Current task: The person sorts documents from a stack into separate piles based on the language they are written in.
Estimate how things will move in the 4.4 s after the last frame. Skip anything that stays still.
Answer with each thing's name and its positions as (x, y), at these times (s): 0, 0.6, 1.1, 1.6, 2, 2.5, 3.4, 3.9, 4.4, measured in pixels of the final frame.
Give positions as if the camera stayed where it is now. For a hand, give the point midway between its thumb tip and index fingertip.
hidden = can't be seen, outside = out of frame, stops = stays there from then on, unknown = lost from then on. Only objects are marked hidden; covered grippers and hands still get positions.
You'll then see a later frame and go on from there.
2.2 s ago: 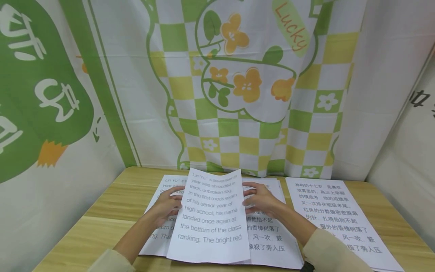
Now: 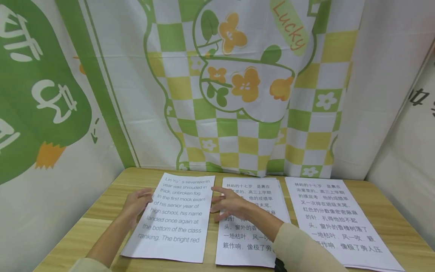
left hand: (148, 192) (152, 190) (180, 196) (195, 192) (205, 190) (213, 187) (217, 189) stops
right hand: (206, 197) (208, 196) (218, 198) (236, 197) (252, 194) (265, 191) (273, 190) stops

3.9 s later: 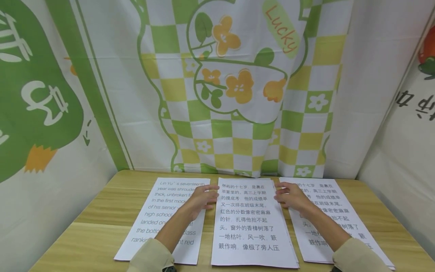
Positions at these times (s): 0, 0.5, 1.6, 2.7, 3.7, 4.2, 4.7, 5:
white sheet with Chinese text: (250, 218) (250, 218) (253, 218) (257, 219) (268, 220) (275, 220) (282, 218) (286, 219)
left hand: (213, 190) (214, 190) (214, 196) (217, 197) (227, 195) (232, 196) (239, 197) (243, 198)
right hand: (268, 190) (267, 191) (270, 191) (274, 191) (284, 192) (290, 191) (298, 190) (301, 191)

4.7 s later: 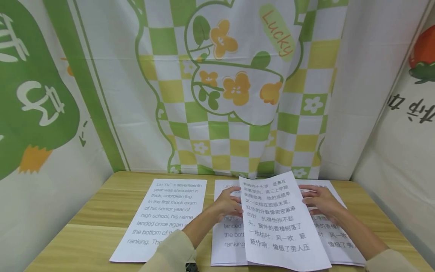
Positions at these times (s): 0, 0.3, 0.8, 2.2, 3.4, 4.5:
white sheet with Chinese text: (278, 219) (282, 219) (289, 218) (310, 219) (320, 218) (321, 218)
left hand: (236, 198) (239, 199) (246, 198) (267, 201) (284, 203) (274, 205)
right hand: (294, 191) (297, 192) (304, 192) (319, 195) (338, 196) (326, 194)

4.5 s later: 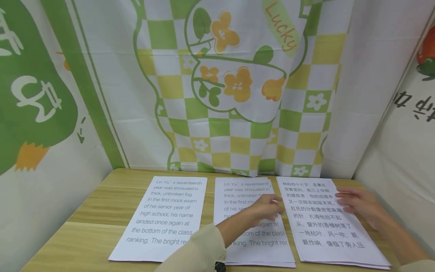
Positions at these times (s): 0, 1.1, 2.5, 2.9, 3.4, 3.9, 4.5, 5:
left hand: (276, 204) (234, 197) (208, 196) stops
right hand: (328, 193) (291, 194) (273, 194) stops

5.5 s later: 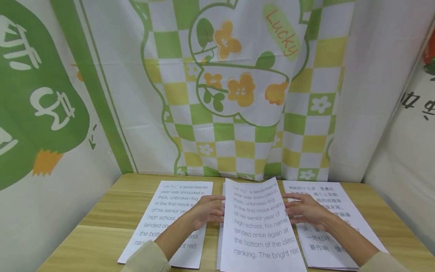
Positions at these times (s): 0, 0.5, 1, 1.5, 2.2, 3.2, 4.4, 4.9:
white sheet with English text: (258, 222) (258, 223) (254, 222) (247, 222) (234, 224) (215, 223) (191, 221) (181, 221)
left hand: (218, 200) (219, 203) (216, 201) (209, 201) (198, 201) (181, 201) (158, 199) (150, 199)
right hand: (276, 201) (276, 201) (274, 200) (267, 199) (254, 200) (240, 201) (219, 203) (210, 202)

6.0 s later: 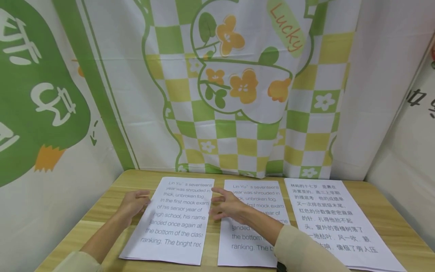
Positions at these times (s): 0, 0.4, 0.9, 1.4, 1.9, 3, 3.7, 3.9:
left hand: (145, 195) (154, 195) (176, 198) (193, 200) (205, 197) (215, 196) stops
right hand: (206, 199) (209, 202) (218, 207) (235, 205) (254, 201) (283, 195) stops

